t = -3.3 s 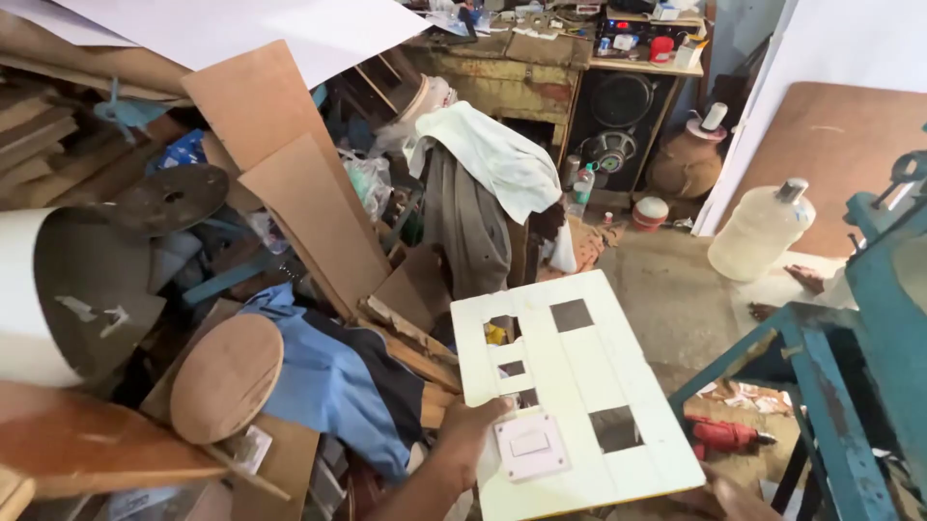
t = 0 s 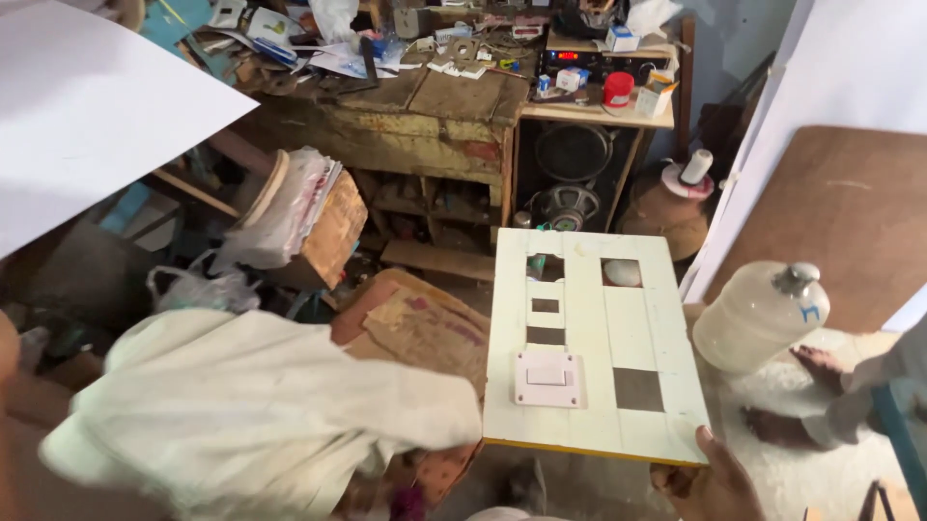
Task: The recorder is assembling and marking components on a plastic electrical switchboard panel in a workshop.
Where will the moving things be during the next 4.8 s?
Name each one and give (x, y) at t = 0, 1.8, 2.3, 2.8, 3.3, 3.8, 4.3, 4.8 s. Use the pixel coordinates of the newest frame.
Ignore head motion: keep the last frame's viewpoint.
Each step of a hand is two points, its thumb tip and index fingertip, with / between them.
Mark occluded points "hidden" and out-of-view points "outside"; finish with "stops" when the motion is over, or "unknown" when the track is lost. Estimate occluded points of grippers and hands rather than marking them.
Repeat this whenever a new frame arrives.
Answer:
cream switchboard panel with cutouts: (588, 342) (445, 109) (418, 56) (417, 40) (471, 97) (481, 134) (450, 145) (437, 133)
square pale pink switch: (546, 379) (435, 168) (415, 120) (425, 95) (477, 150) (484, 177) (454, 178) (443, 169)
square pale pink switch: hidden (435, 220) (393, 147) (398, 128) (442, 187) (444, 207) (427, 184) (424, 157)
right hand: (705, 434)/(668, 425) (507, 155)/(497, 169) (462, 147)/(464, 148) (479, 120)/(467, 129) (528, 181)/(528, 190) (527, 219)/(525, 239) (514, 209)/(497, 225) (502, 213)/(489, 229)

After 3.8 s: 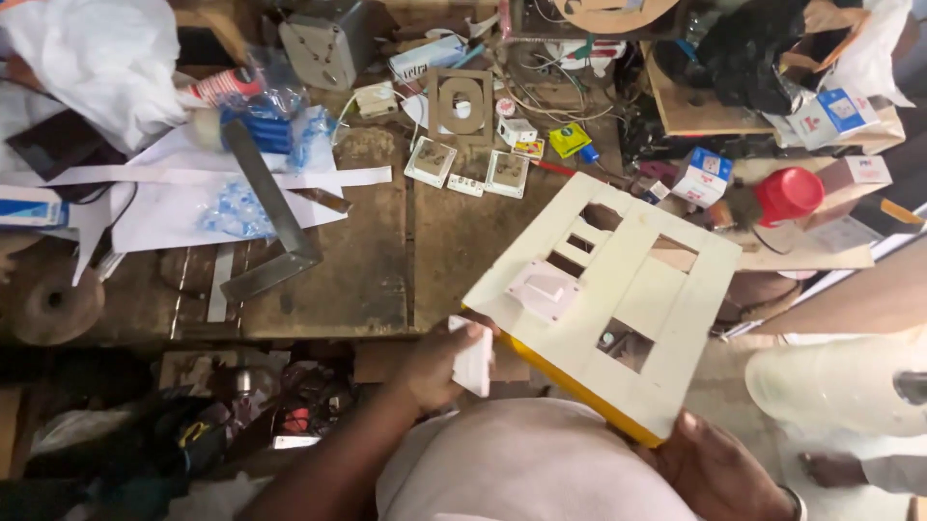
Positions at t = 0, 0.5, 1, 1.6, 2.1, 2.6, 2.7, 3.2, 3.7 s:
cream switchboard panel with cutouts: (608, 301) (507, 302) (476, 290) (464, 274) stops
square pale pink switch: (543, 291) (455, 266) (436, 262) (406, 255) stops
square pale pink switch: (471, 356) (392, 273) (390, 251) (463, 279) (502, 295) (497, 297) (493, 298) (508, 284) (510, 234)
left hand: (476, 329)/(490, 330) (397, 244)/(406, 257) (395, 243)/(401, 229) (468, 292)/(464, 243) (501, 315)/(494, 267) (500, 313)/(505, 291) (499, 315)/(491, 284) (491, 316)/(482, 292) (366, 317)/(371, 313)
right hand: (683, 411)/(639, 394) (612, 342)/(571, 358) (578, 338)/(543, 348) (625, 322)/(605, 319) (528, 339)/(509, 249) (519, 342)/(506, 271) (515, 336)/(509, 267) (529, 327)/(490, 265) (521, 269)/(507, 213)

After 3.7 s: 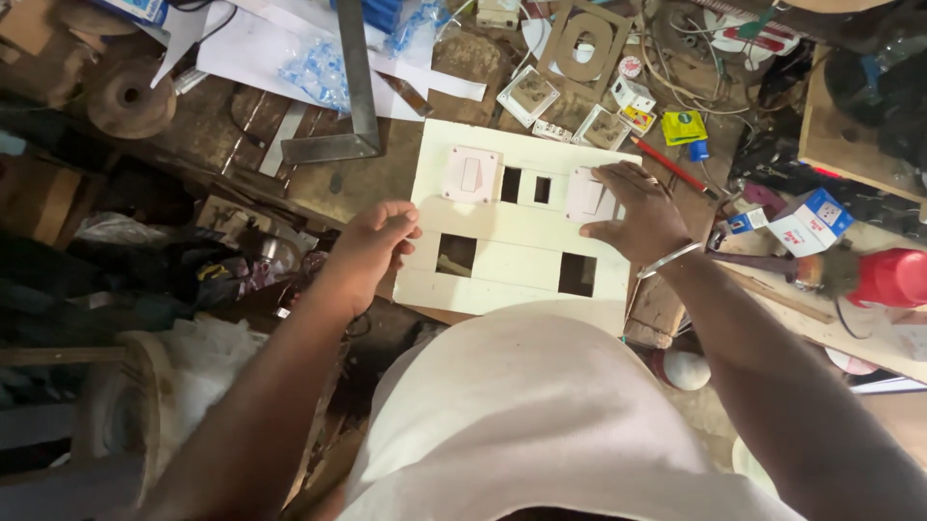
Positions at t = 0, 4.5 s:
square pale pink switch: (591, 195) (616, 192)
left hand: (414, 219)/(419, 218) (386, 158)/(371, 133)
right hand: (586, 236)/(599, 172) (733, 500)/(718, 488)

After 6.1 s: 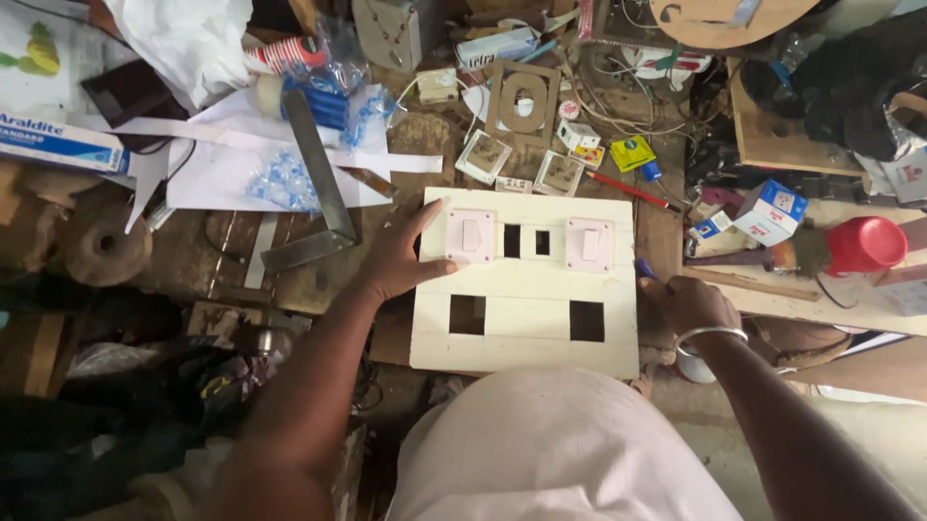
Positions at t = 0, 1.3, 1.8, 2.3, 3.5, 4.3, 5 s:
small white switch with black toggle: (578, 136) (585, 131) (564, 103) hidden (503, 257) (501, 262) (499, 268)
blue pen: (652, 278) hidden (746, 465) (714, 463) (710, 448) (510, 256) (503, 255)
blue pen cap: (643, 268) (651, 285) stops
left hand: (454, 270)/(441, 201) (578, 149)/(574, 113) (558, 130)/(554, 90) (496, 282)/(504, 246) (502, 289)/(500, 227) (500, 298)/(481, 217) (493, 301)/(478, 222)

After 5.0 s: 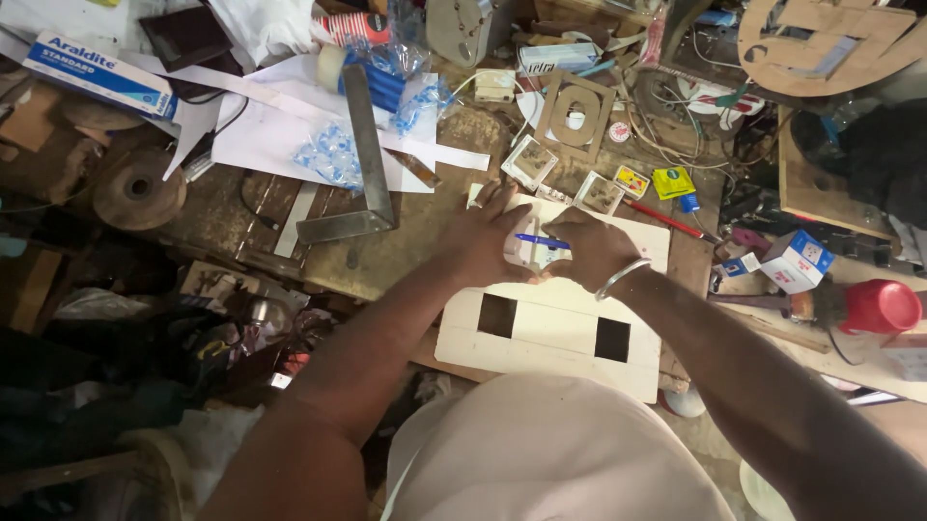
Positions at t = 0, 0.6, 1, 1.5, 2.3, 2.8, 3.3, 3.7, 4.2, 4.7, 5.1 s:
blue pen: (543, 240) (636, 220) (639, 274) (564, 228) (561, 228) (562, 227) (563, 225) (567, 205) (531, 228) (517, 234) (519, 233)
left hand: (529, 282)/(525, 205) (521, 267)/(507, 192) (493, 276)/(503, 201) (495, 269)/(504, 202) stops
right hand: (547, 280)/(548, 232) (610, 249)/(616, 230) (632, 279)/(629, 253) (540, 277)/(552, 212) (539, 268)/(549, 222) (540, 270)/(549, 215) (543, 268)/(549, 219) (548, 209)/(541, 188) (520, 237)/(519, 226) (508, 243)/(512, 233) (506, 250)/(507, 244)

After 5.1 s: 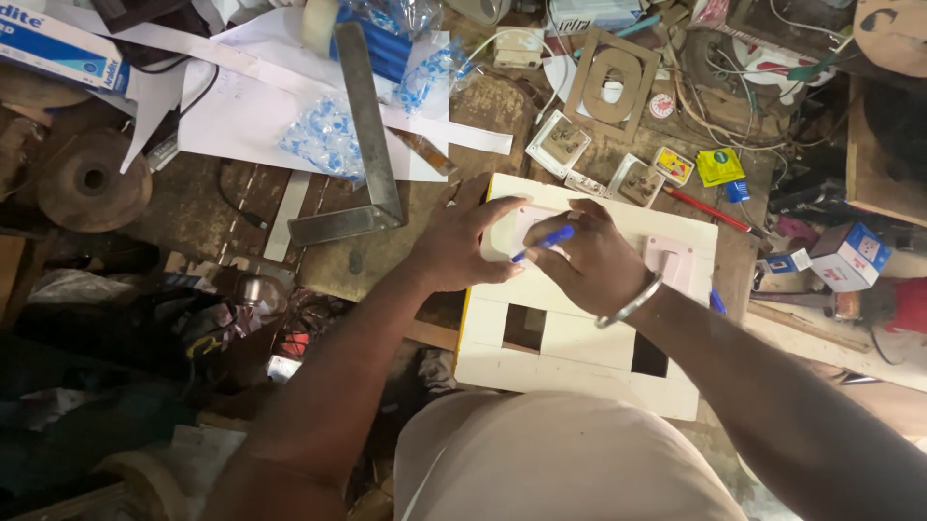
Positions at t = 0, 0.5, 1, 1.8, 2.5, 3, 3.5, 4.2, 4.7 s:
blue pen: (545, 243) (577, 194) (557, 193) (613, 196) (582, 223) (600, 258) (572, 272) (739, 290) (779, 335)
right hand: (529, 263)/(530, 255) (565, 202)/(567, 193) (543, 199)/(546, 191) (597, 200)/(598, 199) (573, 221)/(576, 222) (586, 263)/(588, 259) (562, 271)/(565, 266) (720, 293)/(716, 281) (768, 331)/(763, 317)

